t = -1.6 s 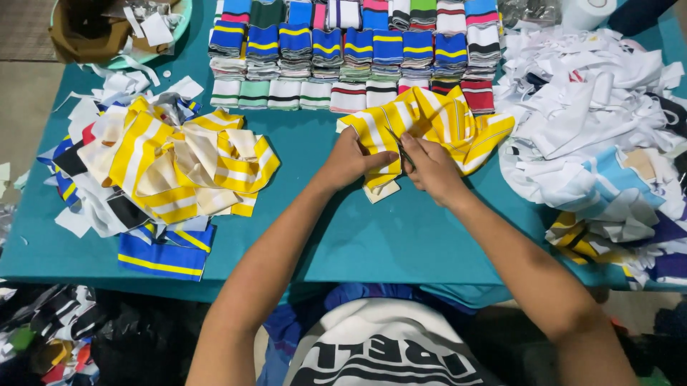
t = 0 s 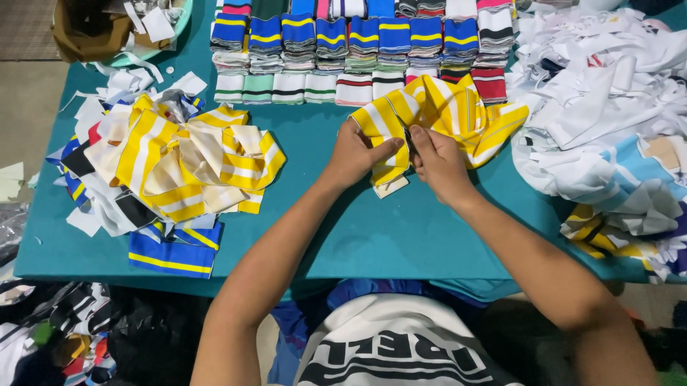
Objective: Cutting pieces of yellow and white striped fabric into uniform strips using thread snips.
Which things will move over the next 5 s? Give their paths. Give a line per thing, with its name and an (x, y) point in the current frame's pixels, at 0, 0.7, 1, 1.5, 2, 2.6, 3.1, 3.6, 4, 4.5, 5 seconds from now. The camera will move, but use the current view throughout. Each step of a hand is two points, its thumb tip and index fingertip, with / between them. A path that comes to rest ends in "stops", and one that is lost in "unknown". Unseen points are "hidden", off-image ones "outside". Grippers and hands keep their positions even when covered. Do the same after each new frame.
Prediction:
red-handled thread snips: (410, 139) (408, 135) (412, 138) (413, 137) (411, 135) (445, 121) (616, 81) (468, 161) (552, 73) (444, 129) (425, 110)
yellow and white striped fabric piece: (435, 112) (437, 111) (436, 111) (437, 111) (437, 111) (409, 122) (439, 86) (434, 154) (455, 129) (430, 142) (450, 133)
left hand: (408, 142)/(388, 120) (405, 143)/(385, 118) (410, 149)/(390, 126) (409, 153)/(396, 124) (405, 155)/(396, 134) (344, 99)/(356, 124) (384, 94)/(388, 71) (367, 123)/(369, 128) (383, 96)/(374, 107) (361, 111)/(359, 119) (377, 112)/(364, 111)
right hand: (414, 125)/(414, 158) (415, 123)/(417, 158) (416, 121)/(415, 157) (419, 121)/(411, 152) (419, 122)/(413, 154) (443, 129)/(451, 113) (608, 65)/(596, 80) (469, 169)/(466, 149) (530, 82)/(538, 51) (440, 136)/(439, 126) (405, 127)/(411, 109)

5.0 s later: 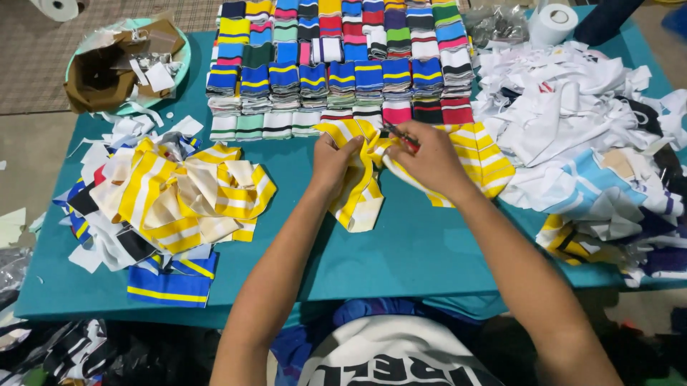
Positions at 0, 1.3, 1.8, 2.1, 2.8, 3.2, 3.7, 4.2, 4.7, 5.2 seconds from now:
red-handled thread snips: (404, 136) (384, 155) (383, 151) (387, 154) (395, 155) (395, 153) (397, 152) (422, 139) (449, 119) (390, 158)
yellow and white striped fabric piece: (429, 155) (438, 161) (437, 160) (437, 158) (440, 157) (439, 157) (443, 157) (409, 157) (412, 142) (422, 137)
left hand: (361, 140)/(350, 140) (379, 152)/(366, 130) (378, 152)/(363, 130) (382, 157)/(368, 131) (388, 163)/(376, 136) (386, 166)/(376, 135) (388, 171)/(379, 134) (348, 122)/(351, 126) (355, 129)/(354, 126) (365, 141)/(353, 125)
right hand: (387, 152)/(391, 135) (392, 138)/(392, 171) (391, 138)/(384, 169) (392, 137)/(387, 169) (393, 133)/(394, 167) (398, 133)/(393, 164) (398, 131)/(394, 162) (404, 153)/(422, 131) (425, 122)/(439, 99) (392, 149)/(383, 171)

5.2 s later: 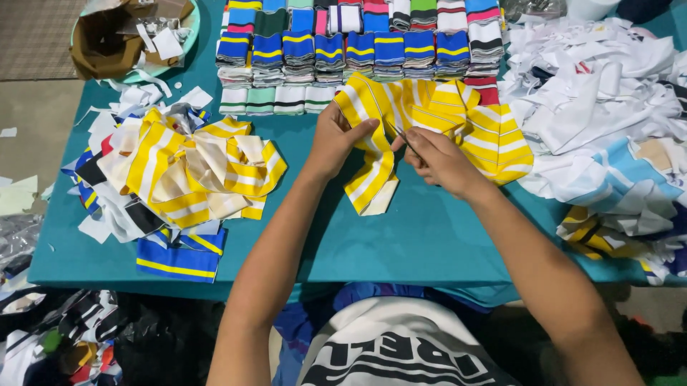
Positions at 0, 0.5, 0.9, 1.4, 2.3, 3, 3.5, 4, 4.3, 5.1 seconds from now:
left hand: (382, 120)/(369, 102) (390, 134)/(380, 107) (389, 130)/(379, 105) (388, 131)/(378, 104) (393, 138)/(384, 110) (394, 136)/(386, 112) (389, 128)/(381, 107) (388, 125)/(379, 105) (376, 111)/(371, 107) (389, 124)/(381, 102)
right hand: (409, 130)/(398, 153) (406, 129)/(399, 156) (407, 127)/(399, 152) (404, 129)/(395, 148) (408, 124)/(403, 148) (410, 124)/(400, 149) (407, 127)/(393, 145) (411, 125)/(395, 142) (405, 132)/(386, 142) (408, 127)/(399, 150)

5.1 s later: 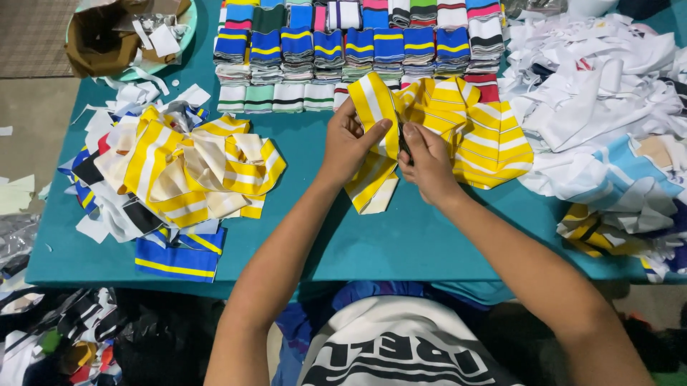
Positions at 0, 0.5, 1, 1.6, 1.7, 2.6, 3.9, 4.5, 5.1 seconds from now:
left hand: (389, 122)/(381, 100) (393, 128)/(384, 105) (395, 131)/(386, 106) (382, 115)/(374, 103) (379, 115)/(367, 99) (390, 119)/(367, 72) (392, 136)/(391, 98) (398, 142)/(398, 99) (396, 140)/(394, 93)

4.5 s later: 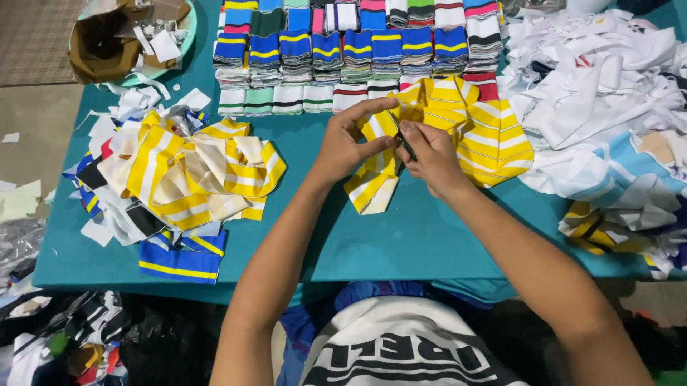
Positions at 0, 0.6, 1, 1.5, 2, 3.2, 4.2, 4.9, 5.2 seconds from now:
red-handled thread snips: (404, 139) (402, 137) (399, 132) (401, 131) (401, 130) (402, 133) (412, 126) (409, 141) (437, 138)
yellow and white striped fabric piece: (451, 115) (448, 117) (448, 116) (450, 117) (451, 116) (454, 116) (468, 124) (458, 121) (458, 121)
narrow yellow and white fabric strip: hidden hidden hidden hidden hidden hidden (377, 165) (377, 146) (380, 133)
left hand: (397, 142)/(396, 99) (395, 140)/(392, 93) (392, 137)/(387, 90) (397, 143)/(393, 93) (398, 146)/(396, 95) (398, 156)/(398, 97) (396, 154)/(395, 93) (344, 95)/(327, 80) (297, 75)/(276, 70)
right hand: (406, 123)/(392, 144) (405, 121)/(391, 143) (406, 124)/(392, 146) (407, 122)/(394, 144) (407, 122)/(395, 145) (406, 122)/(397, 146) (416, 111)/(400, 130) (394, 162)/(408, 153) (427, 161)/(435, 150)

